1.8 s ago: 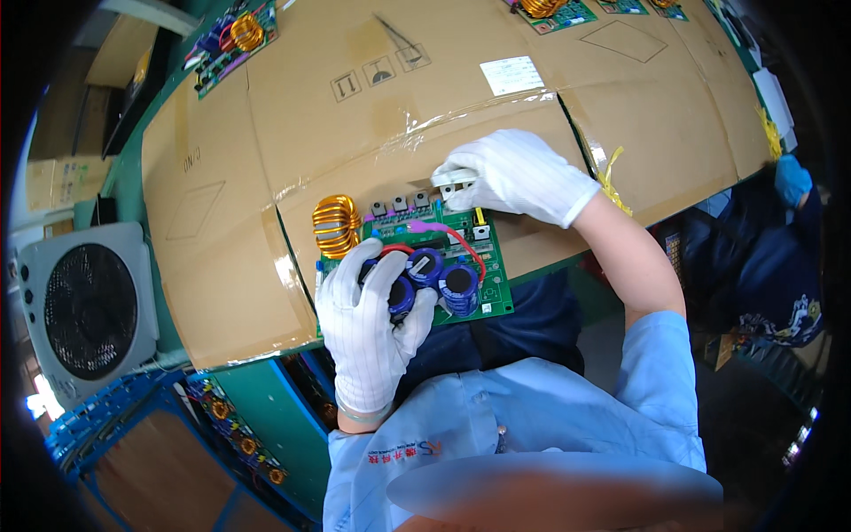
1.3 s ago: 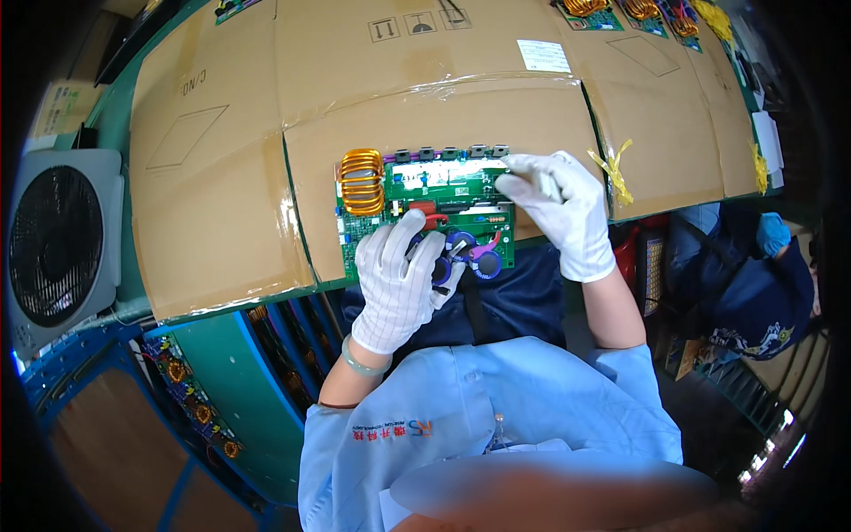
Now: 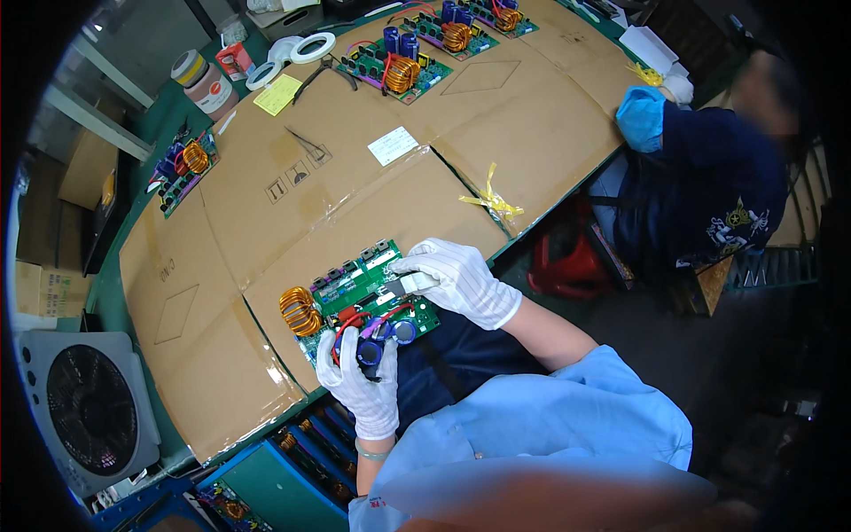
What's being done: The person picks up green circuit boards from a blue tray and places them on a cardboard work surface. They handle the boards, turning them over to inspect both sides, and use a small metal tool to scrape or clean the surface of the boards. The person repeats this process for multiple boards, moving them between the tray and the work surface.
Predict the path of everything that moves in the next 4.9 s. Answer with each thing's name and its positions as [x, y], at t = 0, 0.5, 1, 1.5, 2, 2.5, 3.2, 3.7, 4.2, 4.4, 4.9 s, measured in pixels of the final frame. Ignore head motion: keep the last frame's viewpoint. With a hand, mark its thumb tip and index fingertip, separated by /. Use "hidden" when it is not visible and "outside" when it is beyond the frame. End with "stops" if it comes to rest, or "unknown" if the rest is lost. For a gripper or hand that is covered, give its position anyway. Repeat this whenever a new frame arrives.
green circuit board with copper coil and blue capacitors: [364, 311] [361, 307] [357, 315] [352, 318] [349, 309] [348, 308] [354, 333] [363, 309] [370, 311] [371, 308] [337, 313]
small metal scraper blade with taped handle: [410, 283] [393, 296] [448, 270] [423, 241] [404, 241] [412, 252] [438, 239] [487, 241] [501, 298] [503, 297] [481, 321]
left hand: [384, 345]/[349, 329] [379, 347]/[351, 324] [358, 340]/[333, 318] [342, 314]/[325, 298] [338, 299]/[322, 286] [333, 302]/[321, 287] [354, 343]/[334, 322] [420, 342]/[373, 323] [334, 333]/[323, 297] [344, 334]/[332, 305] [417, 354]/[383, 321]
right hand: [412, 288]/[402, 269] [403, 292]/[393, 276] [434, 275]/[430, 252] [408, 266]/[403, 243] [394, 275]/[404, 274] [402, 285]/[393, 279] [415, 263]/[399, 257] [451, 262]/[437, 250] [467, 306]/[457, 291] [468, 306]/[458, 292] [449, 321]/[441, 290]

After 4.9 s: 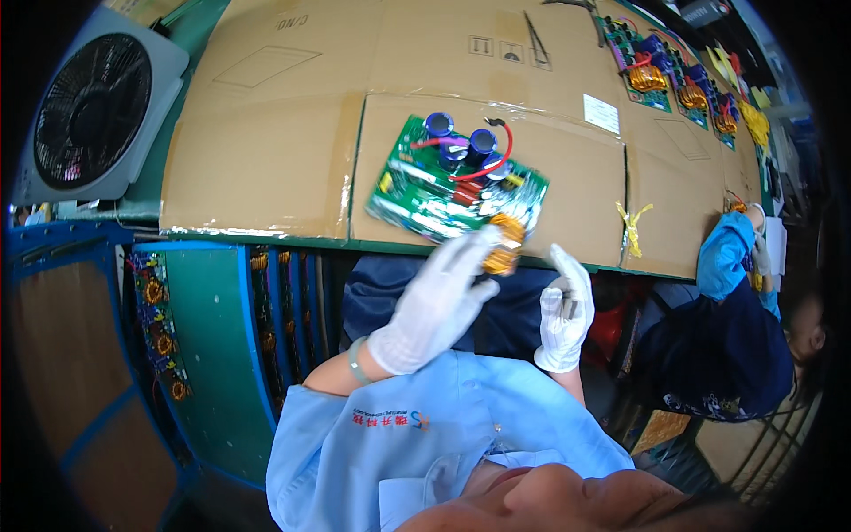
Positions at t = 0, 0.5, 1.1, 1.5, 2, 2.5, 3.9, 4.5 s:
green circuit board with copper coil and blue capacitors: [457, 189] [464, 199] [474, 198] [472, 197] [482, 208] [484, 206] [479, 202] [480, 200]
small metal scraper blade with taped handle: [565, 306] [541, 254] [543, 257] [555, 243] hidden hidden hidden hidden
left hand: [490, 285]/[498, 234] [428, 218]/[383, 131] [453, 213]/[443, 133] [459, 198]/[444, 130] [437, 177]/[445, 130] [441, 179]/[440, 129] [454, 226]/[450, 134] [380, 166]/[377, 132]
right hand: [542, 283]/[554, 253] [506, 253]/[533, 187] [508, 250]/[529, 189] [515, 252]/[525, 186] [544, 236]/[542, 172] [548, 228]/[543, 168] [543, 220]/[538, 165] [544, 220]/[539, 166]

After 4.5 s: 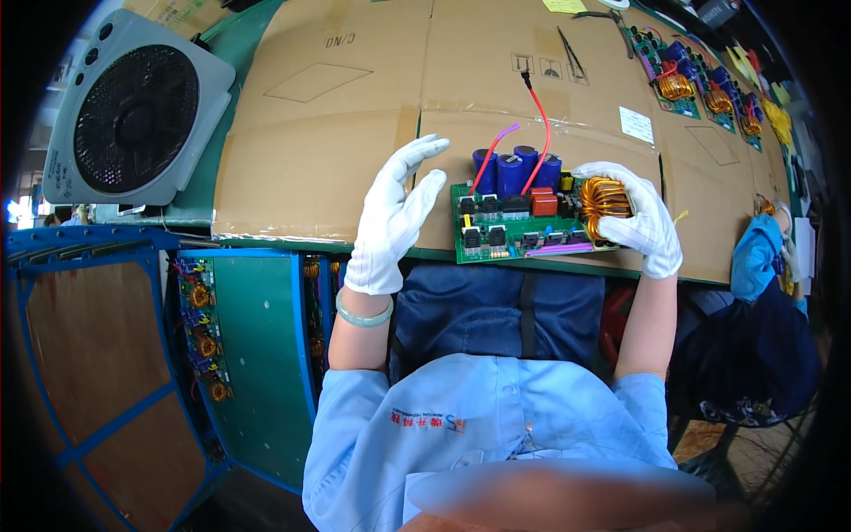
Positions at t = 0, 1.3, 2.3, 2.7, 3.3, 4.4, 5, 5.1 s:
green circuit board with copper coil and blue capacitors: [532, 210] [541, 203] [535, 208] [537, 206] [538, 208] [531, 233] stops
left hand: [441, 178]/[436, 146] [564, 235]/[554, 137] [506, 191]/[503, 165] [524, 222]/[516, 208] [515, 214]/[512, 206] [378, 178]/[385, 184] stops
right hand: [591, 227]/[584, 177] [580, 222]/[577, 174] [585, 221]/[579, 175] [586, 220]/[582, 174] [582, 222]/[578, 174] [581, 279]/[581, 210] [572, 297]/[566, 237] [572, 290]/[567, 244]

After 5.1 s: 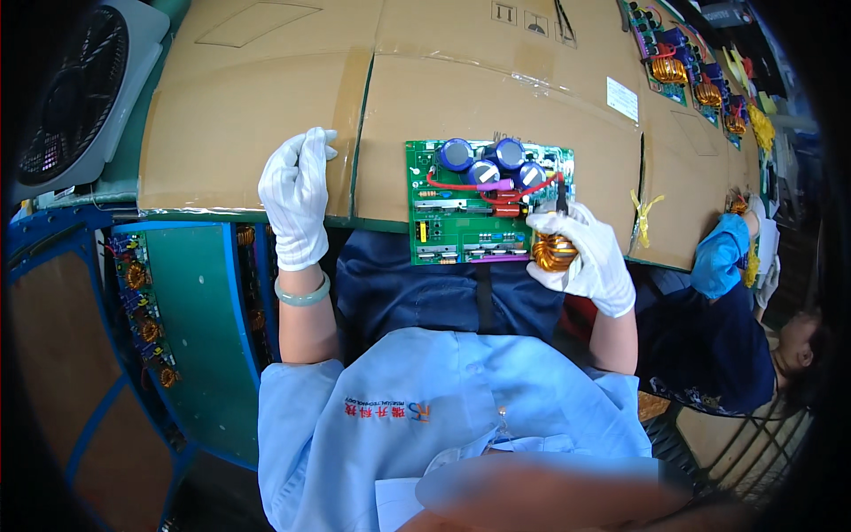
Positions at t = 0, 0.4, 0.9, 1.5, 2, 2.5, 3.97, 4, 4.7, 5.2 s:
green circuit board with copper coil and blue capacitors: [491, 202] [546, 139] [516, 147] [519, 152] [509, 168] [502, 171] [503, 171] [501, 172] stops
small metal scraper blade with taped handle: hidden hidden hidden [637, 228] [583, 234] [575, 226] [574, 222] [573, 223] [584, 225] [609, 228]
left hand: [315, 133]/[324, 136] [316, 135]/[325, 137] [354, 160]/[354, 149] [501, 195]/[495, 166] [467, 179]/[478, 139] [517, 126]/[504, 119] [476, 125]/[469, 127] [474, 124]/[468, 127] [422, 161]/[448, 139] [362, 140]/[382, 125]
right hand: [534, 269]/[534, 220] [536, 216]/[584, 176] [537, 240]/[541, 200] [611, 199]/[607, 181] [556, 221]/[574, 187] [547, 225]/[570, 187] [543, 226]/[567, 187] [543, 226]/[567, 186] [550, 228]/[574, 188] [574, 221]/[589, 192]

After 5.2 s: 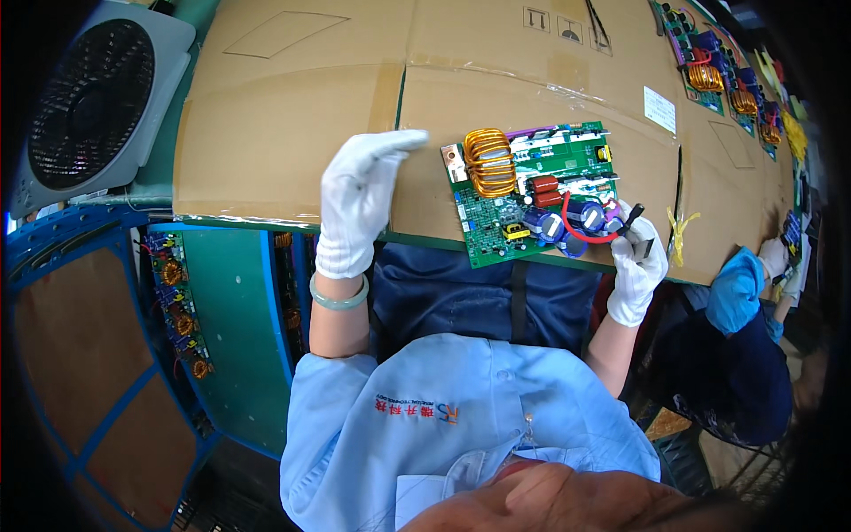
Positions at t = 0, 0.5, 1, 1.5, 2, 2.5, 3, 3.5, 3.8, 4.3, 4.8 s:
green circuit board with copper coil and blue capacitors: [535, 190] [537, 198] [535, 197] [533, 196] [541, 186] [538, 191] [436, 86] [423, 87] stops
small metal scraper blade with taped handle: [644, 249] [653, 255] [644, 262] [641, 261] [668, 255] [668, 251] [656, 244] [643, 232] [640, 230] [632, 229] [630, 229]
left hand: [397, 155]/[417, 140] [362, 155]/[382, 140] [362, 155]/[375, 141] [361, 155]/[374, 142] [463, 184]/[488, 159] [493, 195]/[516, 168] [377, 111]/[424, 91] [362, 128]/[411, 102] [361, 129]/[411, 107] [361, 136]/[405, 118] [351, 140]/[401, 119]
right hand: [610, 240]/[625, 210] [619, 250]/[628, 222] [610, 254]/[625, 223] [608, 249]/[621, 217] [642, 238]/[636, 209] [638, 234]/[637, 210] [636, 221]/[636, 205] [626, 216]/[624, 204] [619, 212]/[619, 198] [611, 212]/[614, 202] [608, 213]/[613, 203]

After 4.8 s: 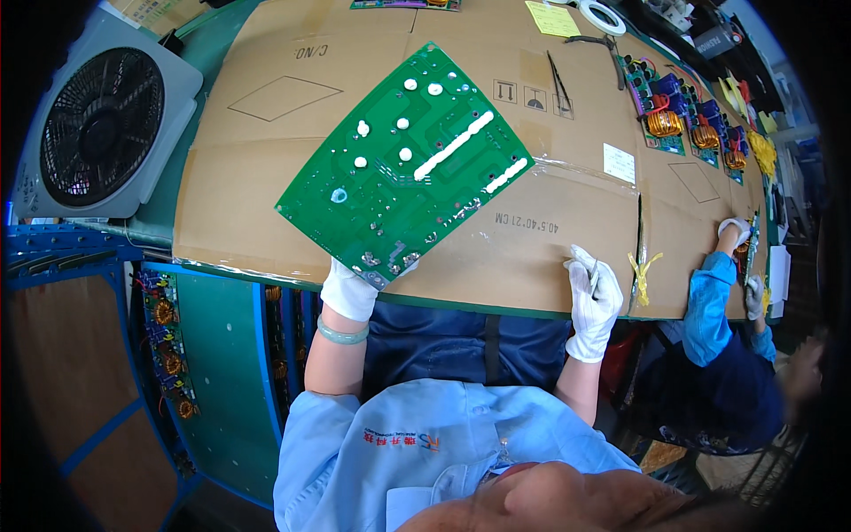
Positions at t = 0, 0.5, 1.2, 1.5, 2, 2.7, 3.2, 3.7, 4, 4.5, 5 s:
green circuit board with copper coil and blue capacitors: [404, 164] [404, 168] [405, 165] [408, 165] [406, 164] [398, 165] [381, 165] [377, 157] [378, 159] [400, 165] [404, 168]
small metal scraper blade with taped handle: [593, 277] [592, 277] [594, 276] [597, 278] [594, 276] [589, 279] [566, 279] [545, 268] [565, 263] [439, 272] [415, 272]
left hand: [339, 206]/[384, 187] [356, 215]/[387, 190] [348, 203]/[392, 182] [359, 212]/[394, 185] [380, 222]/[399, 189] [349, 223]/[384, 194] [332, 214]/[374, 195] [357, 207]/[375, 200] [354, 214]/[373, 206] [348, 210]/[383, 184] [350, 214]/[382, 186]
right hand: [572, 264]/[576, 255] [571, 267]/[577, 254] [575, 264]/[577, 255] [579, 264]/[580, 252] [575, 263]/[578, 254] [568, 267]/[575, 255] [561, 275]/[567, 253] [552, 275]/[562, 252] [551, 267]/[571, 242] [447, 292]/[460, 269] [423, 291]/[437, 269]

